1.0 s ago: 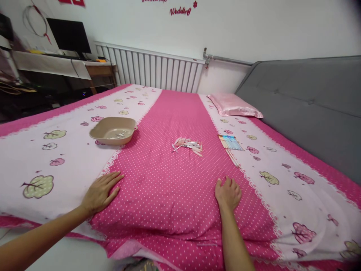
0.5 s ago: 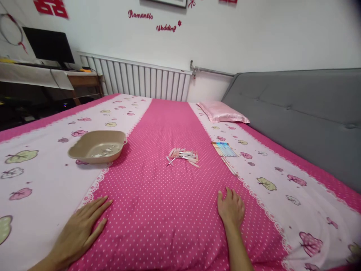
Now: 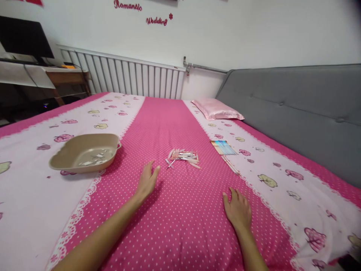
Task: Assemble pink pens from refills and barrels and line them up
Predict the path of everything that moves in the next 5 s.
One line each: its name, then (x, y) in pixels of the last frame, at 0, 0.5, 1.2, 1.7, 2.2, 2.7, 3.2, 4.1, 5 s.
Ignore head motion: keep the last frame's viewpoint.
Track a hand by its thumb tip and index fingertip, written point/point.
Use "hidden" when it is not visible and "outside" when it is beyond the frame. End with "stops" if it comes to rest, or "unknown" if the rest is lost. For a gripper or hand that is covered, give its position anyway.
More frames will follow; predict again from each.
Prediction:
pile of pink and white pen parts: (183, 157) (183, 157) (185, 156) (194, 165) (191, 161) stops
left hand: (158, 166)/(155, 161) (171, 149)/(170, 148) (181, 151)/(181, 150) (189, 164)/(189, 161) (172, 160)/(174, 162) (172, 166)/(176, 161) (172, 169)/(176, 166) (179, 162)/(180, 162) (179, 162)/(181, 161)
right hand: (225, 194)/(231, 188) (211, 161)/(212, 158) (188, 149)/(184, 152) (200, 156)/(195, 154) (204, 155)/(199, 155) (202, 157)/(198, 157) (204, 157)/(202, 156) (197, 162)/(195, 162) (197, 165)/(195, 163)

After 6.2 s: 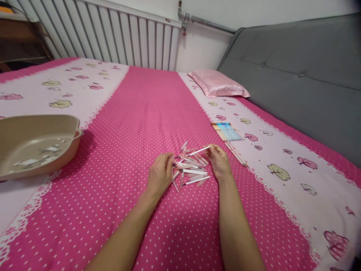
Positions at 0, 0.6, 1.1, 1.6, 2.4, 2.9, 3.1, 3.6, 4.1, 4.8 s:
translucent pink pen grip section: (174, 160) (180, 160) (180, 159) (180, 159) (180, 159) (181, 160) (181, 159) (180, 161) (180, 162) (173, 165)
white pen refill: (199, 151) (198, 151) (197, 151) (197, 151) (197, 150) (198, 150) (197, 151) (194, 153) (193, 153) (183, 158)
left hand: (172, 160)/(174, 157) (179, 164)/(180, 160) (178, 163)/(180, 160) (177, 163)/(180, 160) (176, 162)/(180, 159) (177, 161)/(181, 158) (178, 162)/(181, 159) (179, 164)/(180, 159) stops
right hand: (211, 146)/(209, 147) (208, 146)/(208, 146) (208, 147)/(207, 146) (208, 146)/(208, 147) (208, 146)/(208, 146) (209, 146)/(209, 146) (208, 147)/(207, 146) (205, 148)/(204, 147) (204, 148)/(202, 147) (190, 153)/(187, 152)

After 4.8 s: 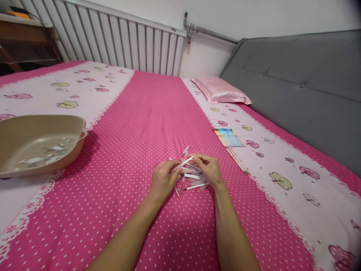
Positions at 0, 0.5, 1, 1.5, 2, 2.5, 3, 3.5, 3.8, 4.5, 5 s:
translucent pink pen grip section: (175, 169) (160, 156) (160, 156) (162, 157) (165, 158) (183, 166) (190, 172) stops
white pen refill: (185, 162) (162, 147) (160, 147) (163, 149) (167, 149) (185, 157) (195, 165) (196, 165) (195, 166) stops
pink patterned pen barrel: (171, 187) (171, 187) (173, 182) (204, 153) (215, 156) (222, 150) (212, 150) (209, 150) (207, 151) (200, 153) (199, 154)
left hand: (181, 168)/(182, 165) (162, 156)/(164, 154) (161, 156)/(163, 153) (163, 157)/(165, 156) (166, 159)/(168, 156) (183, 168)/(186, 164) (191, 174)/(194, 172) (191, 176)/(194, 174) (191, 175)/(193, 172) (191, 175)/(190, 169) (190, 174)/(188, 170)
right hand: (192, 158)/(189, 156) (184, 166)/(178, 162) (178, 181)/(175, 180) (211, 155)/(212, 153) (212, 156)/(211, 154) (219, 150)/(216, 148) (207, 153)/(208, 146) (205, 155)/(203, 147) (202, 157)/(200, 148) (195, 162)/(192, 153) (194, 163)/(191, 154)

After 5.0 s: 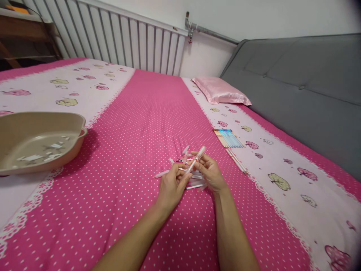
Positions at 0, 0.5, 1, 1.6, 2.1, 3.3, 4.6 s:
left hand: (190, 174)/(188, 170) (190, 173)/(191, 176) (191, 171)/(193, 184) (194, 176)/(193, 180) stops
right hand: (194, 163)/(191, 154) (194, 163)/(190, 154) (195, 164)/(191, 156) (195, 167)/(194, 162) (197, 165)/(192, 154) stops

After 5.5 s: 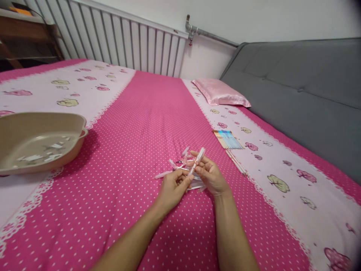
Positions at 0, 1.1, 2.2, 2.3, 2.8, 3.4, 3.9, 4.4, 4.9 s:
translucent pink pen grip section: (191, 172) (191, 172) (191, 174) (191, 173) (192, 172) (192, 173) (184, 170) (172, 161) (176, 164)
pink patterned pen barrel: (199, 157) (199, 157) (199, 158) (199, 158) (198, 157) (197, 159) (186, 153) (164, 147) (165, 150)
left hand: (194, 175)/(193, 181) (194, 175)/(192, 181) (196, 176)/(193, 182) (196, 177)/(193, 182) (196, 174)/(197, 179) (195, 178)/(192, 181) (190, 172)/(185, 174) (180, 163)/(173, 163) (183, 165)/(175, 165)
right hand: (195, 168)/(192, 153) (194, 168)/(190, 154) (194, 169)/(190, 155) (194, 170)/(190, 156) (194, 168)/(190, 154) (193, 171)/(189, 158) (190, 170)/(186, 158) (179, 179)/(184, 169) (181, 177)/(182, 172)

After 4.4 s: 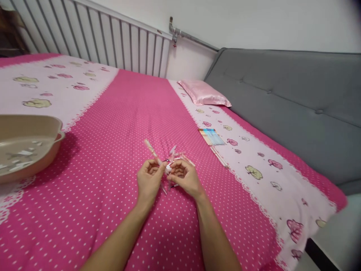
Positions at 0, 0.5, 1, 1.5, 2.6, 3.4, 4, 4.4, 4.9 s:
translucent pink pen grip section: (159, 161) (162, 163) (163, 165) (164, 165) (165, 165) (187, 158) (231, 158) (226, 160) (227, 160)
pink patterned pen barrel: (151, 148) (152, 150) (146, 158) (147, 159) (150, 155) (173, 145) (224, 146) (218, 151) (219, 151)
translucent pink pen cap: (169, 176) (170, 174) (173, 168) (174, 168) (173, 171) (192, 163) (233, 162) (229, 164) (229, 163)
left hand: (166, 162)/(160, 163) (170, 164)/(162, 165) (170, 165)/(167, 161) (170, 164)/(169, 165) (168, 164)/(166, 167) stops
right hand: (166, 177)/(171, 168) (168, 176)/(169, 171) (174, 169)/(171, 169) (177, 168)/(173, 173) (172, 171)/(172, 171) (193, 163)/(193, 161) (234, 162)/(236, 162) (230, 163)/(232, 164) (230, 163)/(232, 163)

